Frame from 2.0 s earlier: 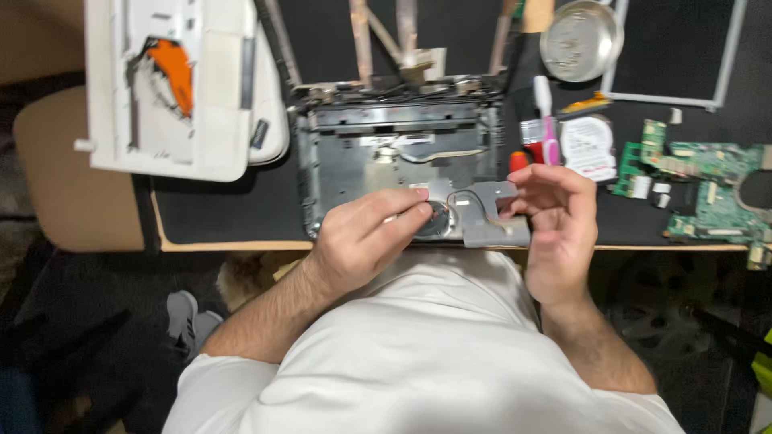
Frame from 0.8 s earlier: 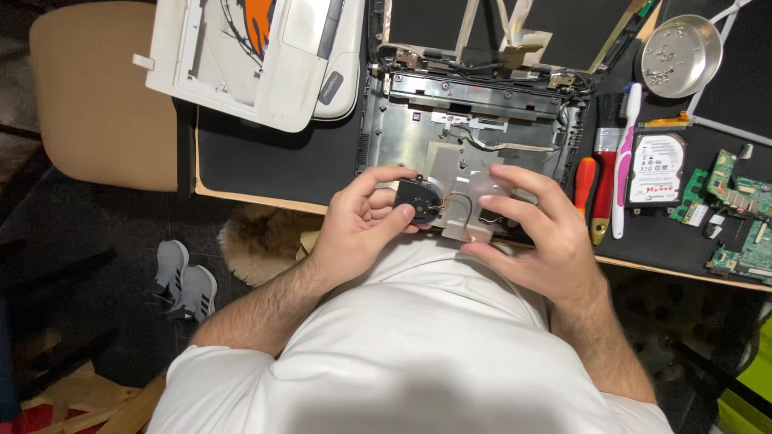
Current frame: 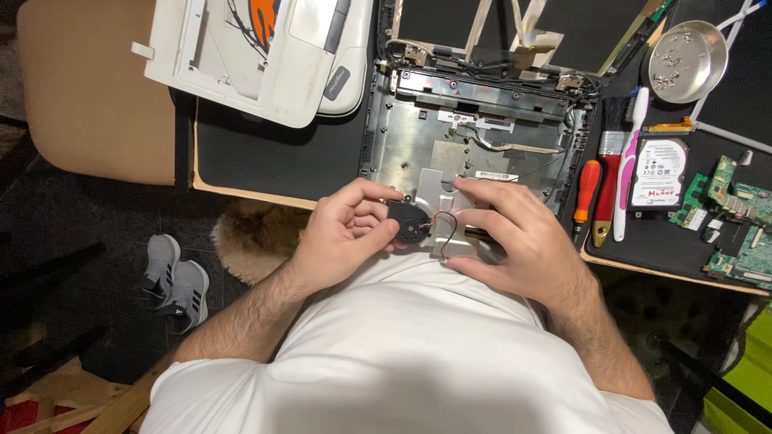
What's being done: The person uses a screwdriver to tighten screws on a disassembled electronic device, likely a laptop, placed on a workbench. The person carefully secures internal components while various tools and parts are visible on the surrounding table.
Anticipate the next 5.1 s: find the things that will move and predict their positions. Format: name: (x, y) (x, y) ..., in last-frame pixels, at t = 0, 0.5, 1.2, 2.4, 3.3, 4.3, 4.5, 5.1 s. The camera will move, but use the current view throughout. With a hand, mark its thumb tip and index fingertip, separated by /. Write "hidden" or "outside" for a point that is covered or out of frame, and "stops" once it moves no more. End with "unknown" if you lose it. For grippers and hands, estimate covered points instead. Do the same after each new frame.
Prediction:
black cooling fan with metal heatsink plate: (427, 219) (384, 169) (403, 155) (415, 153) (412, 154) (430, 152) (439, 148) (443, 138)
left hand: (397, 225)/(398, 200) (343, 177)/(340, 155) (364, 161)/(363, 139) (386, 181)/(368, 118) (369, 178)/(378, 133) (409, 166)/(419, 133) (431, 170)/(430, 137) (436, 177)/(446, 138)
right hand: (444, 261)/(459, 217) (495, 169)/(490, 140) (477, 181)/(481, 171) (475, 160)/(469, 156) (450, 183)/(451, 170) (484, 167)/(477, 143) (485, 167)/(478, 146) (489, 178)/(487, 167)

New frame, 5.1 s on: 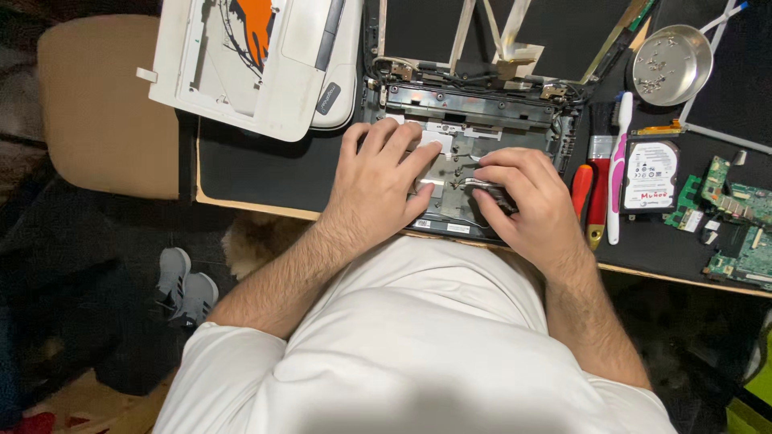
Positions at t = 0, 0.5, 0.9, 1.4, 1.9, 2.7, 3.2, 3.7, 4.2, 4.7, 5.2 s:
black cooling fan with metal heatsink plate: (434, 147) (428, 163) stops
red and orange screwdriver: (581, 190) (581, 190) (581, 190) (581, 190) (581, 190) (636, 189) (591, 186) (629, 179) (671, 57) (601, 129) (588, 126)
pink and white toothbrush: (618, 166) (618, 166) (618, 166) (618, 166) (618, 166) (622, 156) (599, 158) (638, 148) (652, 58) (665, 33) (665, 33)
red-handled paintbrush: (600, 171) (600, 171) (600, 171) (600, 171) (600, 171) (597, 167) (575, 162) (606, 143) (601, 97) (610, 75) (610, 75)
left hand: (429, 185)/(436, 148) (424, 179)/(415, 136) (434, 193)/(431, 142) (431, 193)/(431, 144) stops
right hand: (479, 185)/(476, 174) (511, 188)/(508, 191) (496, 188)/(496, 183) (493, 189)/(493, 184) (581, 210)/(592, 201) (615, 195)/(644, 185) (564, 193)/(596, 183) (600, 186)/(630, 173) (650, 67)/(667, 67) (598, 140)/(592, 120) (592, 142)/(589, 111)

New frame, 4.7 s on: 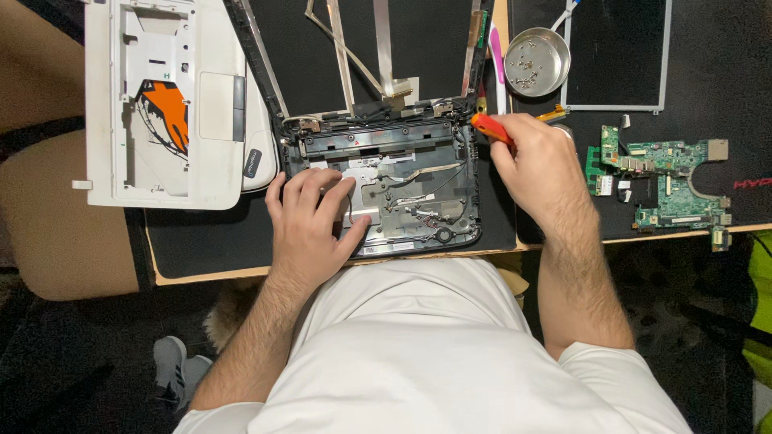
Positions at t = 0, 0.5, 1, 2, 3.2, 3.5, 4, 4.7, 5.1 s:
red and orange screwdriver: (492, 129) (480, 130) (531, 105) (500, 192) (506, 200) (501, 196) (505, 216) (507, 216) (502, 199)
round metal dish of screws: (537, 61) (537, 61) (537, 62) (505, 142) (512, 159) (509, 152) (510, 170) (510, 169) (509, 151)
right hand: (497, 138)/(487, 123) (491, 141)/(481, 117) (538, 114)/(531, 92) (504, 183)/(501, 178) (507, 195)/(508, 189) (505, 193)/(506, 184) (509, 209)/(509, 202) (514, 210)/(512, 201) (509, 189)/(509, 184)

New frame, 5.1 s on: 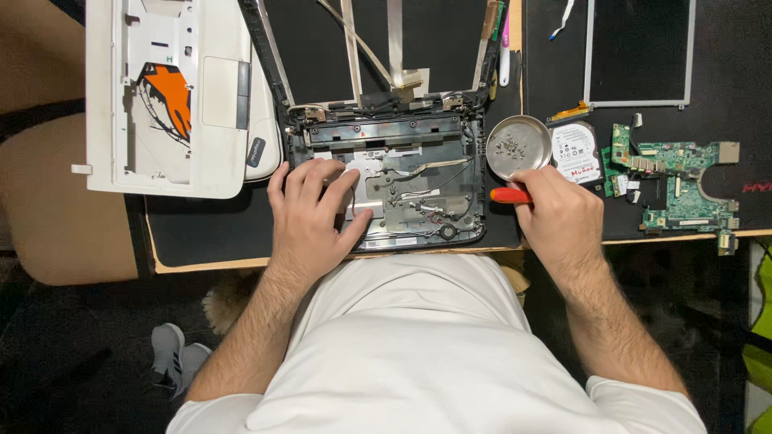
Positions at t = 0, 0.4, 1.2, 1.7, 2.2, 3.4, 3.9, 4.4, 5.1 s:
red and orange screwdriver: (510, 195) (511, 185) (521, 175) (515, 177) (562, 169) (560, 128) (384, 108) (390, 121) (390, 138)
round metal dish of screws: (519, 147) (519, 138) (528, 133) (529, 132) (518, 134) stops
left hand: (368, 210)/(356, 174) (367, 209)/(357, 175) (368, 208)/(357, 174) (369, 208)/(357, 174) (369, 209)/(357, 173) (368, 209)/(353, 173) (357, 191)/(334, 162) (357, 173)/(352, 176) (354, 175)/(347, 176)
right hand: (517, 185)/(517, 181) (513, 181)/(517, 172) (529, 175)/(527, 167) (524, 176)/(522, 167) (544, 154)/(537, 156) (543, 112)/(572, 116) (365, 106)/(380, 82) (370, 125)/(386, 103) (370, 151)/(389, 118)

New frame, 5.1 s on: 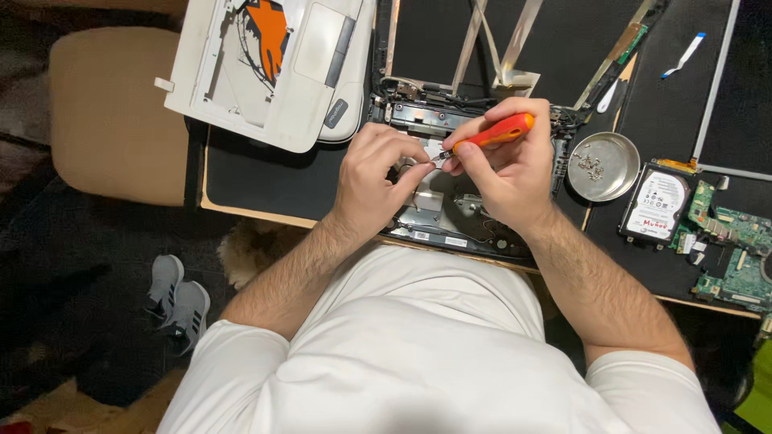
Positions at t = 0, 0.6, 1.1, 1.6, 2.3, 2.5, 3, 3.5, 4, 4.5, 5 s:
red and orange screwdriver: (487, 135) (482, 144) (506, 126) (482, 126) (474, 130) (475, 131) (472, 134) (473, 137) stops
left hand: (431, 162)/(426, 161) (431, 162)/(425, 162) (436, 177)/(424, 161) (449, 212)/(435, 172) (448, 209)/(435, 170) stops
right hand: (462, 143)/(493, 115) (451, 150)/(483, 126) (474, 131)/(505, 107) (456, 137)/(477, 113) (452, 141)/(470, 116) (453, 140)/(471, 116) (451, 142)/(470, 119) (453, 142)/(468, 124) stops

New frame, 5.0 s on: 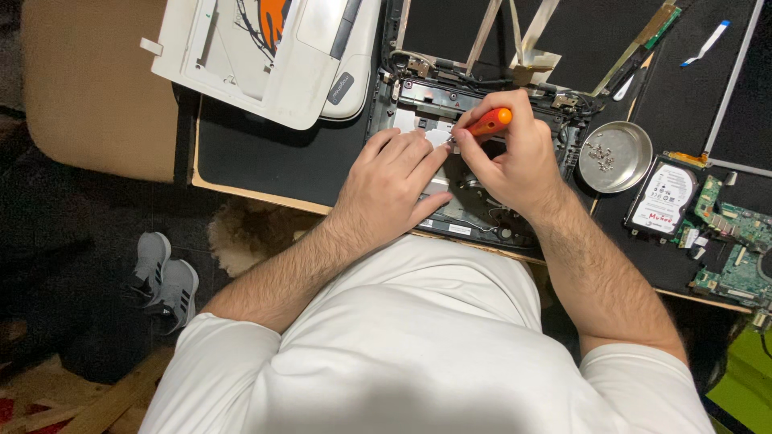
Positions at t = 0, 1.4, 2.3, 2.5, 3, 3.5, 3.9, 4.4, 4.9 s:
red and orange screwdriver: (486, 124) (464, 126) (462, 127) (457, 131) stops
right hand: (463, 128)/(481, 111) (456, 128)/(454, 99) (447, 134)/(459, 103) (447, 136)/(452, 112) (449, 131)/(451, 107) (448, 135)/(451, 117) (449, 132)/(457, 107) (447, 133)/(460, 116) (451, 133)/(466, 123)

